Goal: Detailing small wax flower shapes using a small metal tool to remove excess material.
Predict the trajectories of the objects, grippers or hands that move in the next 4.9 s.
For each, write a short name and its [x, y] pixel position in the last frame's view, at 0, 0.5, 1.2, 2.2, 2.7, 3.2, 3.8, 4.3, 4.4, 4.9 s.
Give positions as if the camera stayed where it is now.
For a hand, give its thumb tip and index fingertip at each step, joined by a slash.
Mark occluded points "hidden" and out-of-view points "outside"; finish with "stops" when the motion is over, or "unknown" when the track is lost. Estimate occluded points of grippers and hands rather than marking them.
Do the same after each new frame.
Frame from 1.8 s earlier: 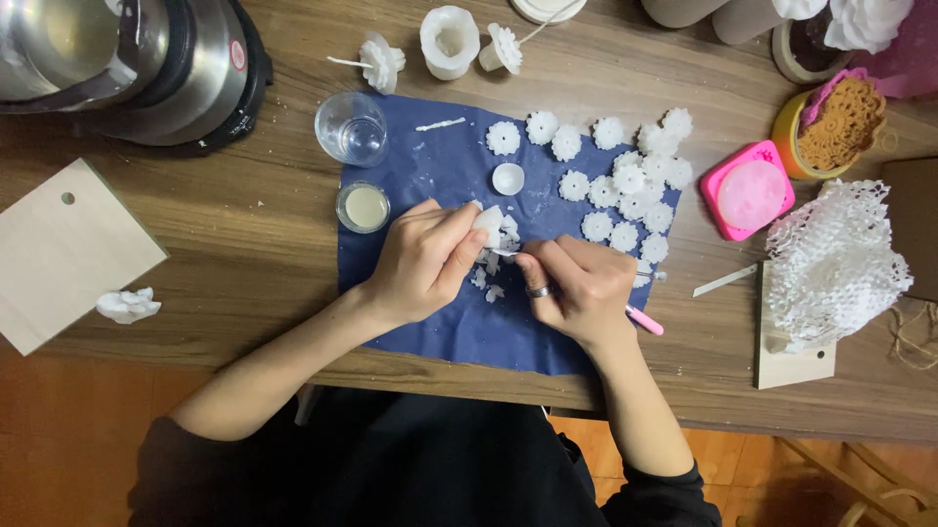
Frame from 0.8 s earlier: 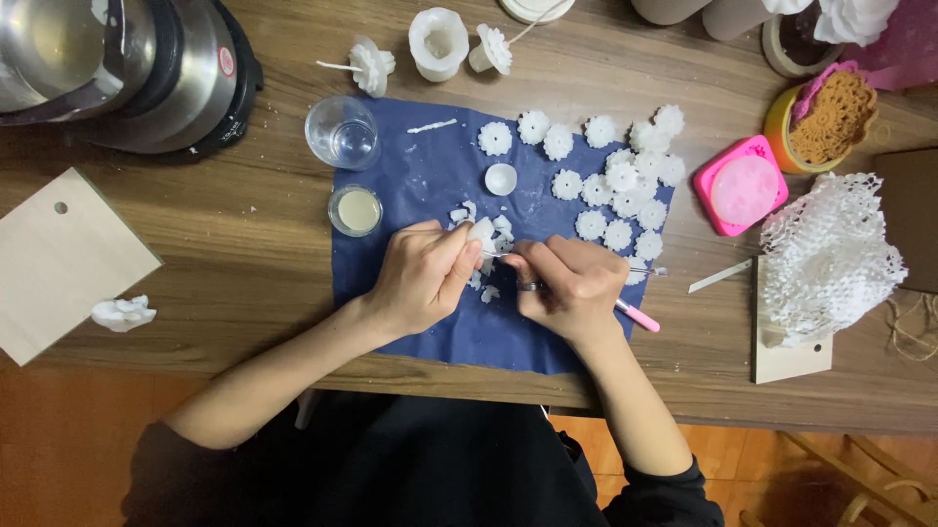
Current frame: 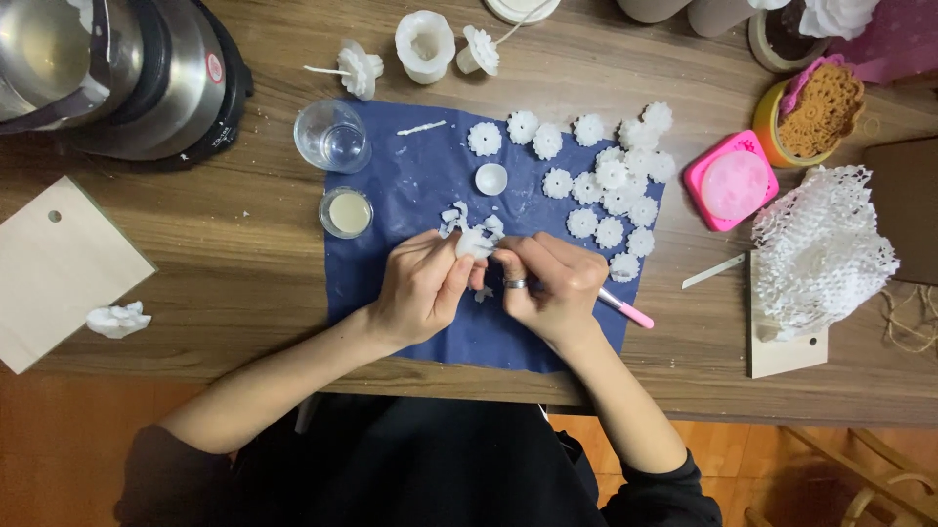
white wax flower piece: [473, 244] [479, 241] [476, 255] [516, 308] hidden hidden [492, 231] [476, 220] [478, 220] [490, 229]
thin metal carving tool: [495, 253] [502, 239] [500, 267] [519, 229] [549, 248] [573, 256] [520, 236] [515, 238] [520, 241] [505, 252]
left hand: [472, 255]/[473, 273] [480, 250]/[489, 266] [471, 257]/[464, 297] [510, 307]/[490, 334] unknown
right hand: [495, 246]/[498, 261] [514, 238]/[494, 250] [502, 264]/[500, 266] [525, 229]/[527, 233] [511, 238]/[492, 223] [513, 236]/[507, 235] [529, 239]/[519, 230] [528, 250]/[509, 230] [530, 253]/[509, 235] [512, 254]/[503, 256]

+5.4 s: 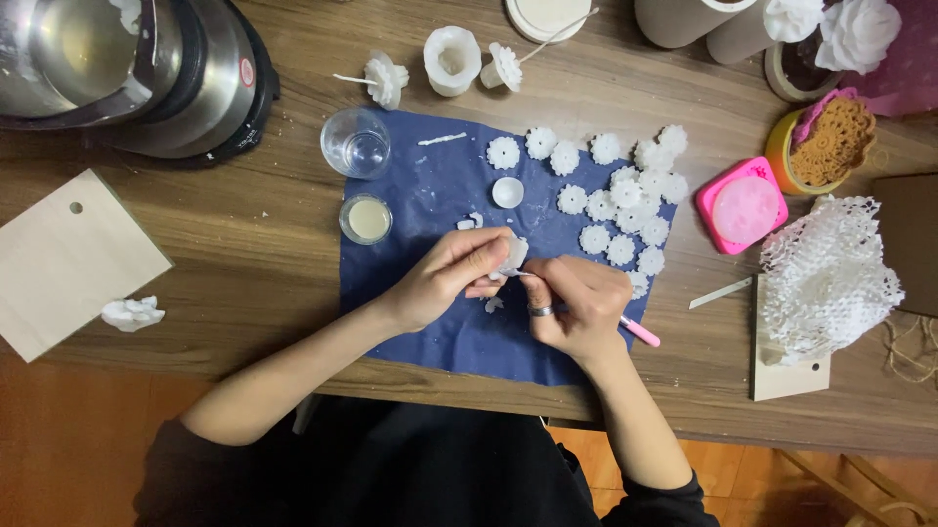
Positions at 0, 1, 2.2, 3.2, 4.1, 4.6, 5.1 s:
white wax flower piece: [510, 255] [514, 269] [506, 262] [512, 280] [505, 262] [506, 270] [508, 284]
thin metal carving tool: [525, 274] [531, 279] [527, 277] [539, 280] [529, 286] [527, 292] [529, 295]
left hand: [501, 244]/[530, 261] [511, 257]/[521, 292] [504, 244]/[491, 290] [519, 264]/[488, 307] [495, 247]/[513, 287] [502, 257]/[526, 283] [509, 265]/[518, 303]
right hand: [526, 275]/[522, 282] [535, 274]/[521, 242] [530, 276]/[516, 234] [540, 265]/[512, 252] [533, 280]/[517, 231] [530, 288]/[514, 249] [529, 286]/[507, 255]

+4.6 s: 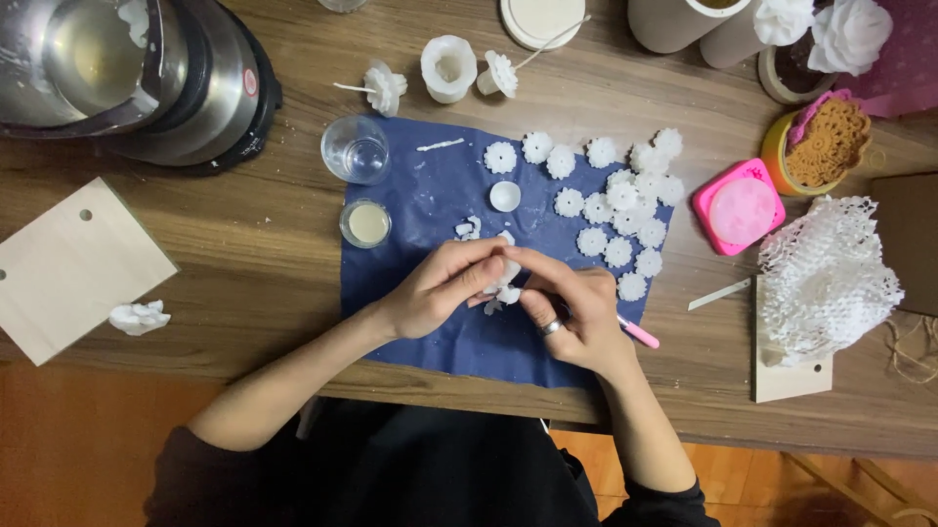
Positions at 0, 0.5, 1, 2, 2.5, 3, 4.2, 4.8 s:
white wax flower piece: [503, 274] [505, 288] [505, 281] [504, 288] [508, 297] [512, 300] [491, 246] [505, 271]
thin metal carving tool: [523, 296] [525, 298] [539, 288] [519, 302] [527, 297] [531, 299] [531, 274] [524, 293]
left hand: [498, 261]/[522, 286] [505, 269]/[515, 307] [506, 263]/[516, 301] [501, 269]/[499, 307] [505, 277]/[498, 316] [511, 281]/[502, 324] [491, 244]/[459, 278] [490, 258]/[519, 270]
right hand: [526, 291]/[510, 253] [525, 289]/[503, 258] [536, 281]/[511, 254] [523, 299]/[500, 256] [532, 295]/[501, 269] [541, 290]/[505, 271] [551, 277]/[514, 240] [528, 296]/[507, 294]

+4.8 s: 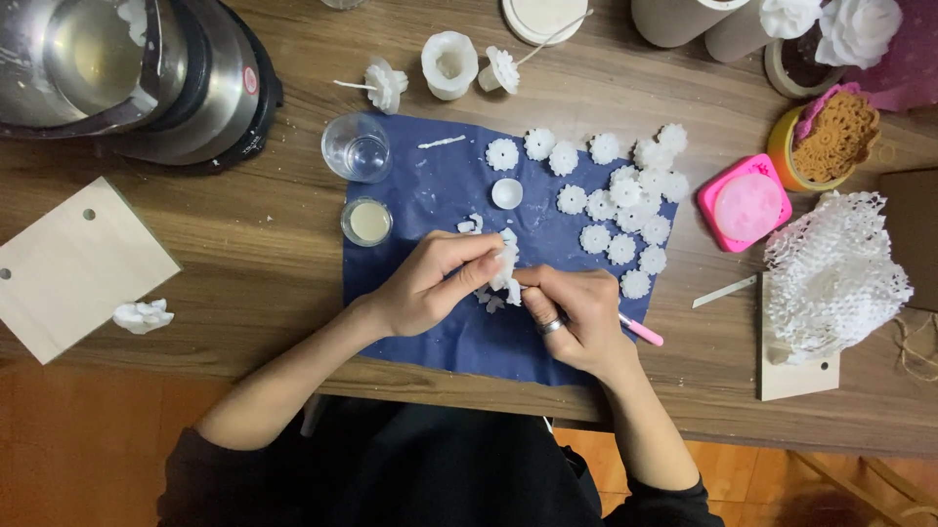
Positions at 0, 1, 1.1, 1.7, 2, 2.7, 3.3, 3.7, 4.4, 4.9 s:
white wax flower piece: [503, 266] [511, 299] [511, 295] [500, 291] [502, 289] [507, 293] [499, 276] [498, 284] [500, 293] [510, 299]
left hand: [488, 253]/[518, 266] [511, 280]/[487, 318] [509, 276]/[489, 313] [500, 275]/[474, 311] [502, 278]/[479, 313] [505, 284]/[481, 319] [497, 256]/[476, 307] [498, 265]/[482, 309] [497, 275]/[485, 316] [510, 283]/[501, 320]
right hand: [526, 291]/[505, 289] [545, 290]/[504, 270] [543, 289]/[507, 262] [528, 294]/[501, 259] [528, 295]/[498, 262] [535, 289]/[503, 272] [531, 290]/[509, 239] [520, 302]/[496, 254] [525, 302]/[497, 263] [539, 290]/[504, 264]

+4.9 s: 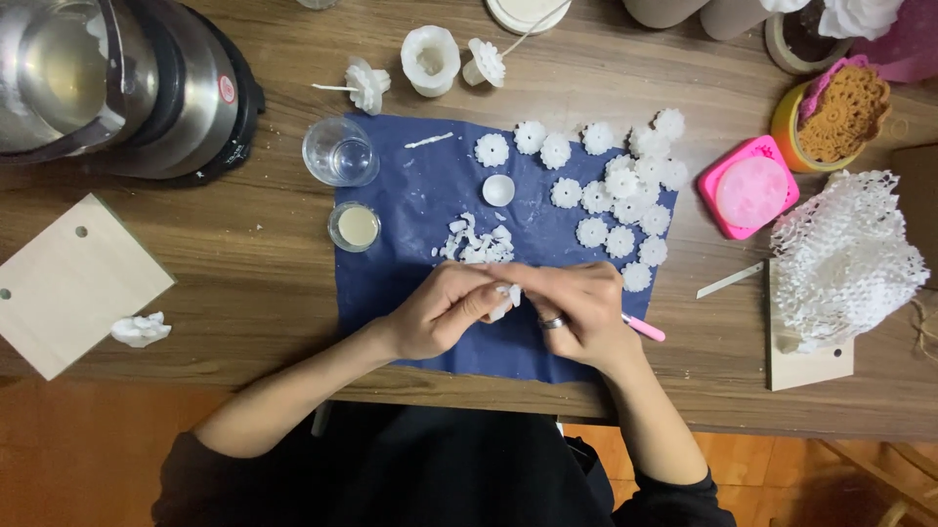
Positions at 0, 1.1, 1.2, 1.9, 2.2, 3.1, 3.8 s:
white wax flower piece: [503, 300] [491, 300] [492, 301] [490, 264] [486, 260] [490, 247] [487, 264]
thin metal carving tool: [523, 296] [512, 302] [512, 303] [524, 279] [502, 295] [511, 264] [503, 288]
left hand: [501, 284]/[495, 321] [487, 282]/[477, 319] [488, 283]/[477, 320] [484, 251]/[481, 295] [478, 245]/[494, 280] [482, 249]/[510, 236] [478, 252]/[483, 272]
right hand: [531, 290]/[494, 265] [515, 305]/[487, 277] [516, 302]/[486, 279] [532, 278]/[516, 249] [501, 292]/[514, 301] [517, 263]/[513, 264] [513, 289]/[511, 295]

